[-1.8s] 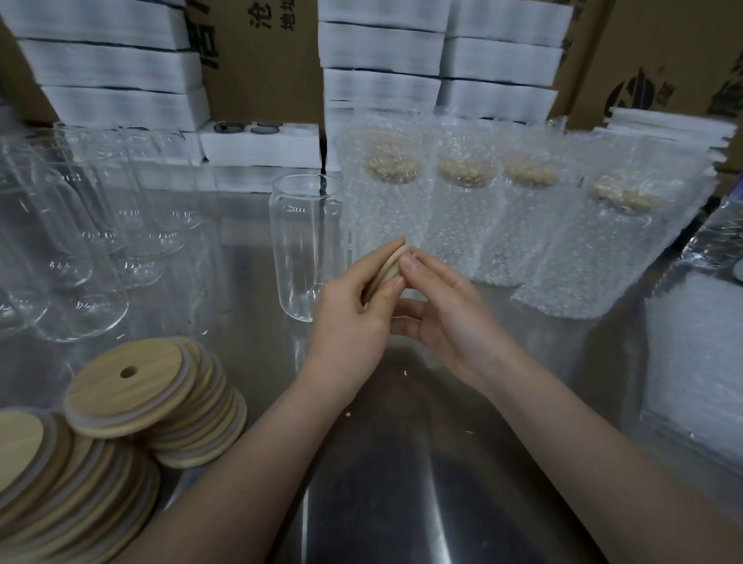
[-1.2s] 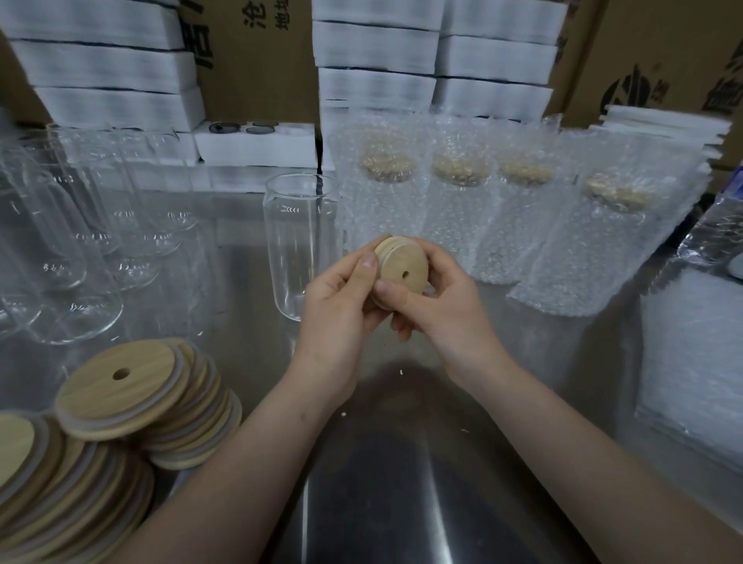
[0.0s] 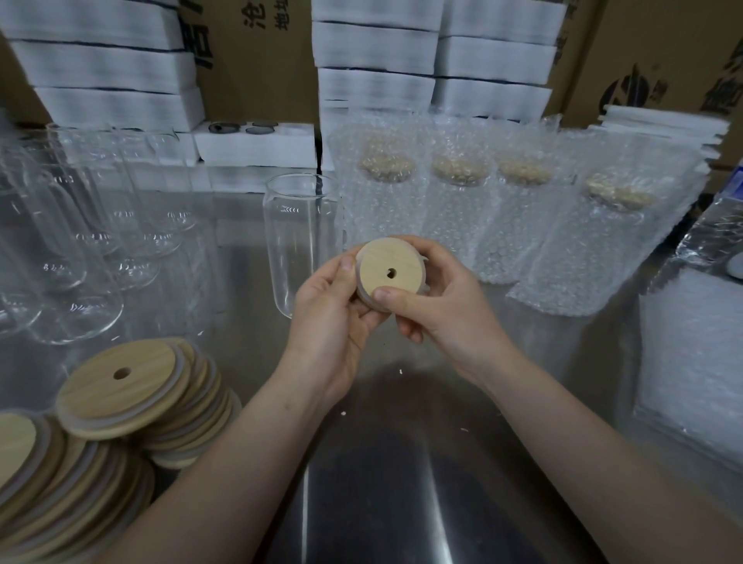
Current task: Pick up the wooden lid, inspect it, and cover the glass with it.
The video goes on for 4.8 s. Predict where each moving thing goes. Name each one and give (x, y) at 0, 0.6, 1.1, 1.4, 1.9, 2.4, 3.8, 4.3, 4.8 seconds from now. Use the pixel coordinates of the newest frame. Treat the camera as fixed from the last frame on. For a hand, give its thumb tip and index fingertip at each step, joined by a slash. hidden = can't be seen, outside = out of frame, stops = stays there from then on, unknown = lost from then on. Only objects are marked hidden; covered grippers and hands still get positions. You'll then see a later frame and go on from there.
round wooden lid: (390, 273) (413, 285) (413, 288) (409, 294) (401, 286) (416, 271) (434, 243) (428, 246) (426, 248)
clear drinking glass: (300, 245) (300, 245) (300, 245) (302, 240) (304, 240) (304, 240) (375, 257) stops
left hand: (345, 259)/(381, 253) (383, 265)/(402, 273) (358, 252)/(344, 292) (330, 257)/(267, 238) (337, 271)/(258, 236) (343, 272)/(270, 245) (343, 306)/(334, 227) (334, 306)/(331, 228) (332, 307)/(332, 231)
right hand: (372, 295)/(385, 248) (420, 241)/(418, 263) (437, 241)/(426, 285) (437, 247)/(418, 290) (425, 260)/(402, 273) (430, 256)/(403, 267) (430, 253)/(436, 196) (424, 257)/(430, 201) (420, 260)/(428, 203)

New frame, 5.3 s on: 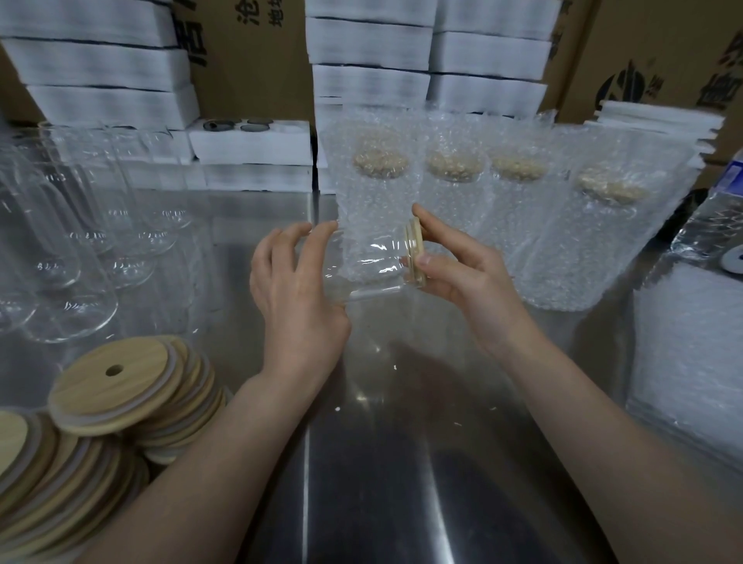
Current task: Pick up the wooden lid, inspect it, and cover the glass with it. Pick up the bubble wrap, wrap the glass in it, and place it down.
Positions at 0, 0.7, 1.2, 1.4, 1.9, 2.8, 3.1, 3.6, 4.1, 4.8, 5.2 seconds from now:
round wooden lid: (416, 250) (416, 222) (332, 185) (318, 184) (316, 184) (319, 183) (317, 184) (304, 184) stops
clear drinking glass: (363, 259) (367, 251) (329, 246) (317, 245) (315, 245) (316, 244) (315, 245) (303, 247) (301, 253) stops
bubble wrap pouch: hidden hidden hidden hidden (702, 352) (673, 367) (661, 364) (660, 348) (483, 338) (424, 316) (419, 313)
left hand: (323, 305)/(327, 229) (367, 299)/(324, 226) (362, 278)/(291, 246) (355, 275)/(284, 249) (354, 274)/(284, 250) (354, 274)/(283, 247) (355, 274)/(279, 245) (343, 275)/(252, 226) (443, 298)/(422, 239) (376, 286)/(382, 291) (368, 258)/(387, 284)
right hand: (412, 259)/(416, 204) (444, 226)/(433, 200) (598, 260)/(601, 245) (589, 302)/(631, 285) (632, 358)/(627, 306) (620, 349)/(628, 309) (616, 313)/(628, 304) (647, 269)/(620, 236) (479, 235)/(462, 213) (427, 263)/(418, 243) (368, 304)/(368, 272)

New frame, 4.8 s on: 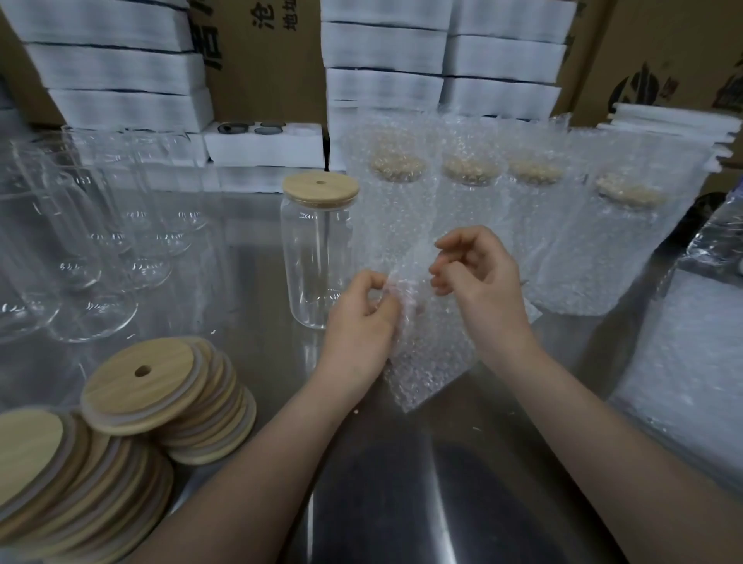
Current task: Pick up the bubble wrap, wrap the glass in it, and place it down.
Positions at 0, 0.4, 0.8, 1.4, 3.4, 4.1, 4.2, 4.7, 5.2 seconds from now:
round wooden lid: (320, 186) (320, 186) (320, 186) (320, 186) (399, 132) (489, 152) (489, 153) (478, 153) (519, 159)
clear drinking glass: (320, 256) (320, 256) (320, 256) (320, 256) (314, 213) (436, 236) (438, 239) (443, 243) (460, 230)
bubble wrap pouch: (441, 320) (437, 317) (431, 309) (424, 312) (466, 313) (446, 320) (444, 324) (437, 315) (431, 303)
left hand: (393, 289)/(399, 295) (387, 262)/(404, 288) (410, 288)/(400, 289) (381, 304)/(396, 273) (398, 310)/(404, 331) (367, 276)/(383, 303) (368, 280)/(382, 299) (370, 261)/(377, 301) (408, 260)/(399, 249)
right hand: (445, 267)/(437, 246) (385, 307)/(386, 276) (406, 291)/(392, 272) (443, 257)/(416, 249) (318, 186)/(386, 130) (457, 181)/(474, 151) (455, 182)/(478, 147) (429, 199)/(484, 140) (458, 183)/(522, 156)

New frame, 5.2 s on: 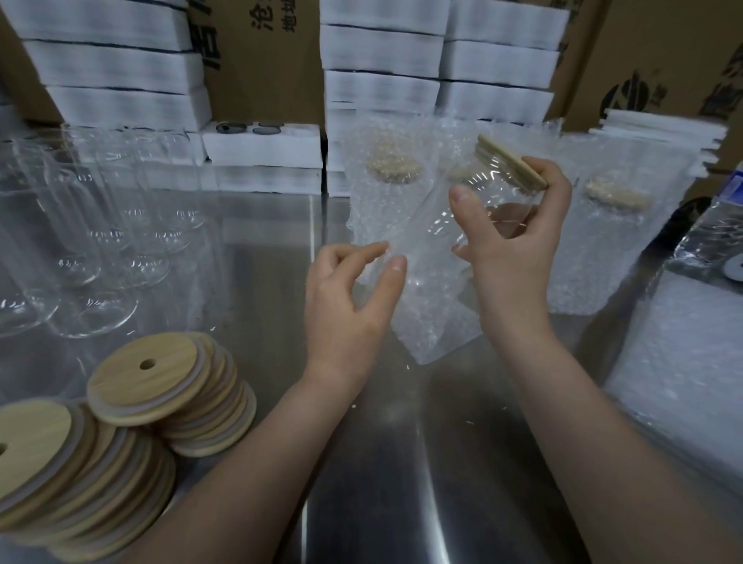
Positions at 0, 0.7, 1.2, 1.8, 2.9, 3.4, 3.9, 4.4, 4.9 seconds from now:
round wooden lid: (512, 163) (483, 173) (433, 186) (497, 158) (408, 186) (387, 202) (400, 205) (391, 203) (389, 204)
clear drinking glass: (455, 230) (424, 233) (402, 249) (434, 226) (390, 248) (381, 260) (386, 272) (381, 273) (379, 274)
bubble wrap pouch: (427, 300) (403, 291) (387, 287) (400, 275) (380, 273) (380, 274) (387, 269) (382, 256) (379, 250)
left hand: (405, 258)/(397, 248) (417, 293)/(360, 212) (426, 279)/(349, 201) (435, 314)/(360, 205) (424, 279)/(375, 215) (426, 281)/(374, 225) (417, 303)/(378, 231) (399, 284)/(371, 232) (377, 241)/(373, 225)
right hand: (454, 185)/(515, 160) (430, 199)/(485, 169) (384, 227)/(437, 180) (435, 193)/(511, 151) (365, 241)/(419, 178) (369, 245)/(395, 191) (470, 202)/(442, 181) (440, 250)/(432, 204) (420, 273)/(402, 247)

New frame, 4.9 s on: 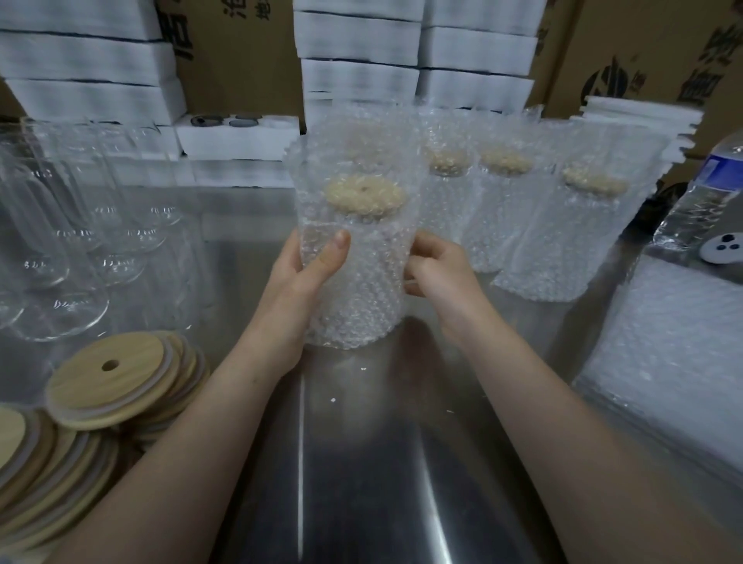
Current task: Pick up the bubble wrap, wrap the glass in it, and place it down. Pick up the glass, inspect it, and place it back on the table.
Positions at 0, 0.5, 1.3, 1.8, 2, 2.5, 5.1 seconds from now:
round wooden lid: (365, 194) (364, 198) (356, 202) (369, 197) (368, 191) (404, 195) (515, 180)
clear drinking glass: (358, 266) (359, 270) (360, 272) (366, 270) (365, 267) (384, 268) (496, 241)
bubble wrap pouch: (355, 242) (357, 244) (360, 261) (366, 265) (365, 262) (382, 267) (500, 231)
left hand: (350, 233)/(349, 217) (333, 210)/(336, 185) (305, 204)/(304, 177) (316, 229)/(326, 205) (311, 230)/(330, 196) (329, 241)/(360, 218) (375, 311)/(393, 315)
right hand: (399, 264)/(380, 239) (407, 200)/(398, 177) (412, 217)/(399, 185) (427, 220)/(412, 205) (395, 201)/(390, 202) (351, 232)/(421, 184) unknown

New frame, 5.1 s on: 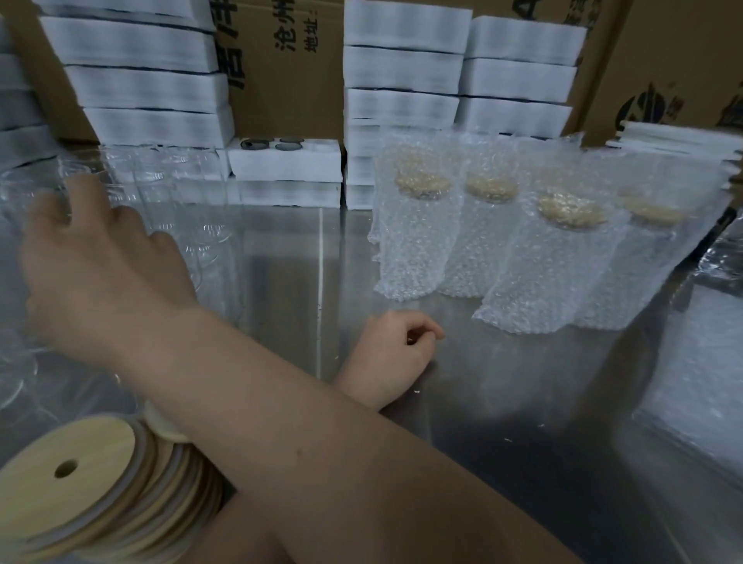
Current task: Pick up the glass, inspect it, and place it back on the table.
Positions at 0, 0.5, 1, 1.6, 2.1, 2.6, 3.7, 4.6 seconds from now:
clear drinking glass: hidden hidden (326, 232) (437, 292) (435, 294) (430, 275) (433, 288) (411, 266)
left hand: (425, 334)/(446, 338) (423, 331)/(445, 333) (395, 305)/(410, 303) (460, 301)/(432, 261) (472, 328)/(426, 241) (461, 337)/(421, 226) (409, 328)/(421, 237) (427, 320)/(385, 225)

